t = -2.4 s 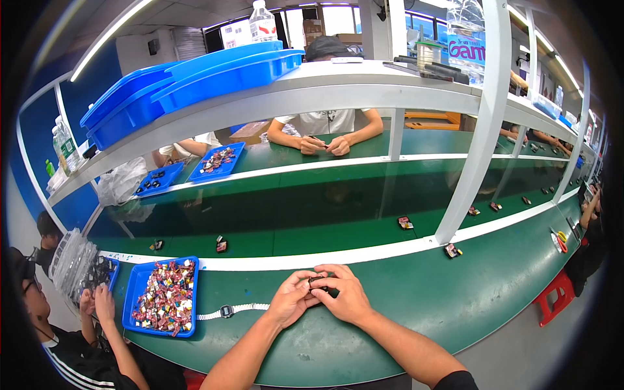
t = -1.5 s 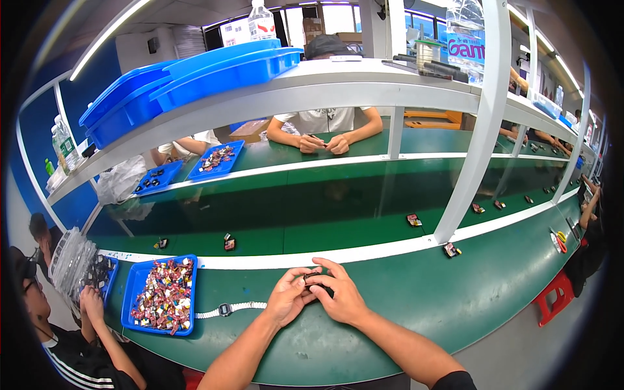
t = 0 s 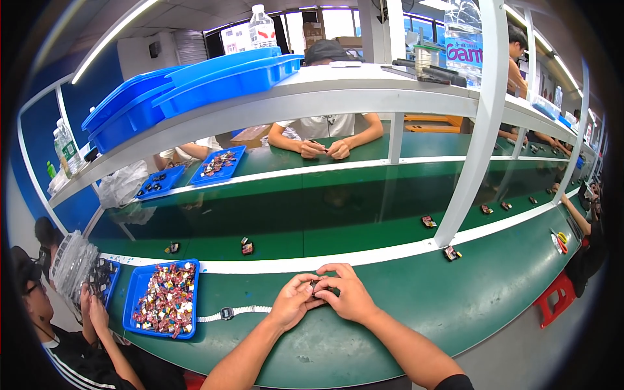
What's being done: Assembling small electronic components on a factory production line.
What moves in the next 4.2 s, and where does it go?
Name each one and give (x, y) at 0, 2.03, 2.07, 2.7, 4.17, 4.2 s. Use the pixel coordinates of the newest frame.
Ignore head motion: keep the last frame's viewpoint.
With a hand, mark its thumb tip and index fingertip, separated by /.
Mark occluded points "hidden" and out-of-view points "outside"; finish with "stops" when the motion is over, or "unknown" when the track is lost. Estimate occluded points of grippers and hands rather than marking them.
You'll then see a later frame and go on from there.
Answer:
small black electronic module: (316, 286) (313, 284) (313, 284) (314, 289) (439, 257) (439, 257)
small black electronic module: (248, 248) (248, 248) (248, 248) (248, 248) (307, 238) (305, 239)
left hand: (310, 285)/(317, 278) (305, 283)/(312, 277) (306, 283)/(312, 277) (306, 282)/(312, 278) (301, 276)/(306, 274) (301, 276)/(305, 274)
right hand: (320, 294)/(320, 288) (319, 292)/(317, 287) (319, 292)/(317, 287) (318, 290)/(319, 284) (300, 249)/(311, 235) (302, 247)/(310, 235)

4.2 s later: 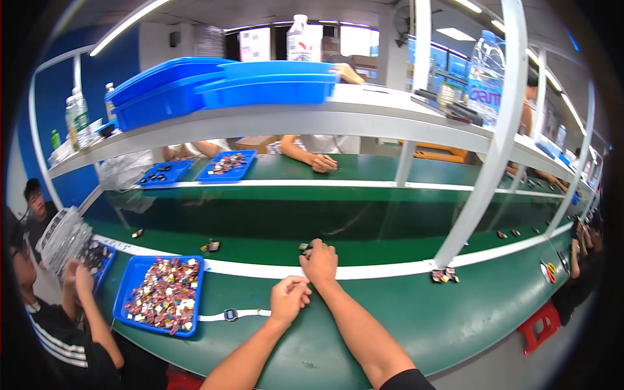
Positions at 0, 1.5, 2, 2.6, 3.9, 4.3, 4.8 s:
small black electronic module: (306, 250) (327, 297) (329, 300) (329, 298) (329, 291) stops
left hand: (303, 284)/(307, 282) (320, 301)/(326, 287) (319, 300)/(324, 291) (317, 299)/(323, 291) (315, 295)/(319, 287) stops
right hand: (303, 257)/(313, 246) (330, 302)/(329, 299) (330, 305)/(329, 302) (326, 304)/(323, 299) stops

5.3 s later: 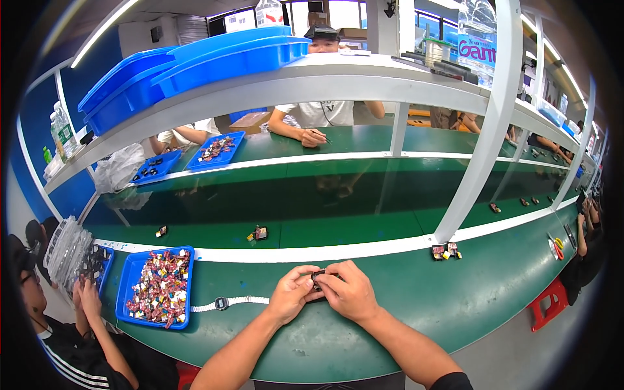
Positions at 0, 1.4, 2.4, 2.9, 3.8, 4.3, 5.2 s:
small black electronic module: (318, 280) (346, 223) (380, 230) stops
small black electronic module: (259, 233) (259, 233) (293, 287) (309, 306) (295, 310) (285, 285) (303, 279)
small black electronic module: (452, 251) (452, 251) (452, 251) (449, 245) (412, 153) (348, 58) (348, 58)
left hand: (311, 280)/(316, 268) (303, 268)/(304, 255) (289, 260)/(318, 272) (308, 272)/(329, 281) (317, 273)/(334, 277) (302, 268)/(311, 257) (307, 277)/(314, 270)
right hand: (324, 284)/(320, 278) (350, 226)/(352, 215) (308, 289)/(305, 258) (427, 260)/(438, 245) (327, 58)/(346, 57) (333, 248)/(339, 241) (322, 291)/(318, 275)

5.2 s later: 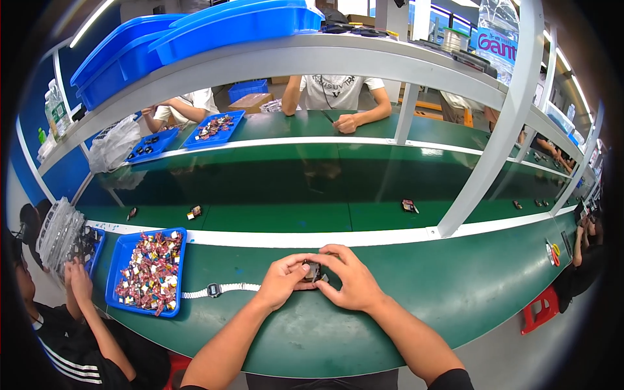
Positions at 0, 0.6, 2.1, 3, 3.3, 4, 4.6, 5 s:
small black electronic module: (311, 271) (315, 269) (319, 270) (319, 269) (318, 267) (316, 266) (296, 273) (350, 222)
left hand: (307, 265)/(315, 257) (311, 270)/(319, 258) (310, 269)/(320, 259) (306, 271)/(315, 261) (308, 268)/(317, 257) (309, 264)/(318, 255) (308, 262)/(316, 251) (292, 253)/(293, 242)
right hand: (322, 280)/(320, 263) (320, 279)/(320, 273) (319, 279)/(315, 270) (318, 281)/(316, 271) (319, 278)/(316, 267) (321, 270)/(321, 264) (315, 277)/(315, 261) (346, 221)/(351, 210)

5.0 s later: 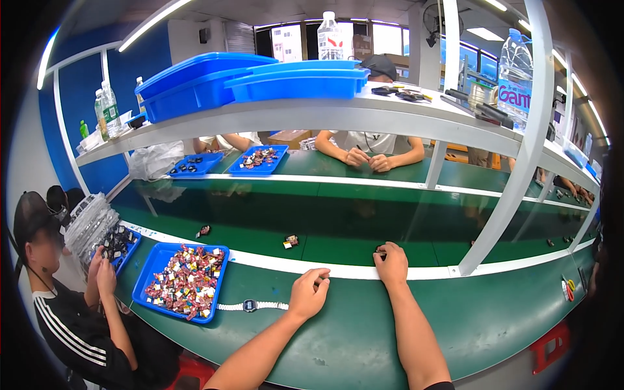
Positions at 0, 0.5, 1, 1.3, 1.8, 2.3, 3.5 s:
small black electronic module: (382, 255) (420, 258) stops
small black electronic module: (291, 241) (291, 241) (291, 241) (291, 241) (323, 257) (343, 297) hidden
silver digital wristwatch: (250, 305) (259, 305) (247, 287) (250, 286) (250, 286) (250, 286) (255, 291)
left hand: (326, 280)/(327, 271) (290, 311)/(295, 302) (274, 262)/(271, 261) (298, 234)/(293, 231) (330, 252)/(324, 251) (300, 272)/(291, 262) (248, 266)/(242, 264)
right hand: (376, 257)/(381, 248) (369, 289)/(369, 283) (367, 287)/(367, 284) (366, 287)/(366, 283) (364, 286)/(366, 275) (353, 291)/(350, 287) unknown

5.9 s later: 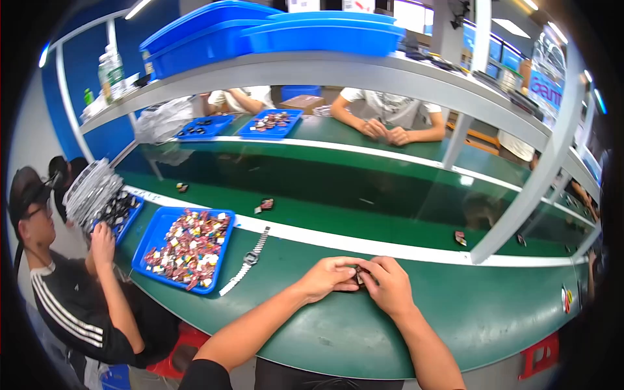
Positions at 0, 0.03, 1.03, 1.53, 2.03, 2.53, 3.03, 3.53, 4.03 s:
small black electronic module: (359, 277) (357, 277) (356, 277) (355, 274) (355, 274) (359, 271) (347, 266) (352, 270) (355, 270)
thin black pry tool: hidden hidden (370, 285) (366, 285) (365, 285) (369, 283) (355, 281) (364, 285) (366, 286)
left hand: (355, 271)/(363, 265) (354, 273)/(362, 267) (351, 278)/(357, 268) (348, 274)/(355, 266) (348, 274)/(354, 268) (349, 272)/(354, 265) (338, 268)/(339, 259) (342, 270)/(347, 262) (343, 273)/(350, 264)
right hand: (362, 275)/(362, 265) (362, 274)/(362, 264) (361, 282)/(360, 279) (357, 281)/(356, 276) (354, 282)/(354, 276) (358, 281)/(355, 273) (348, 280)/(346, 272) (352, 281)/(353, 274) (355, 281)/(356, 275)

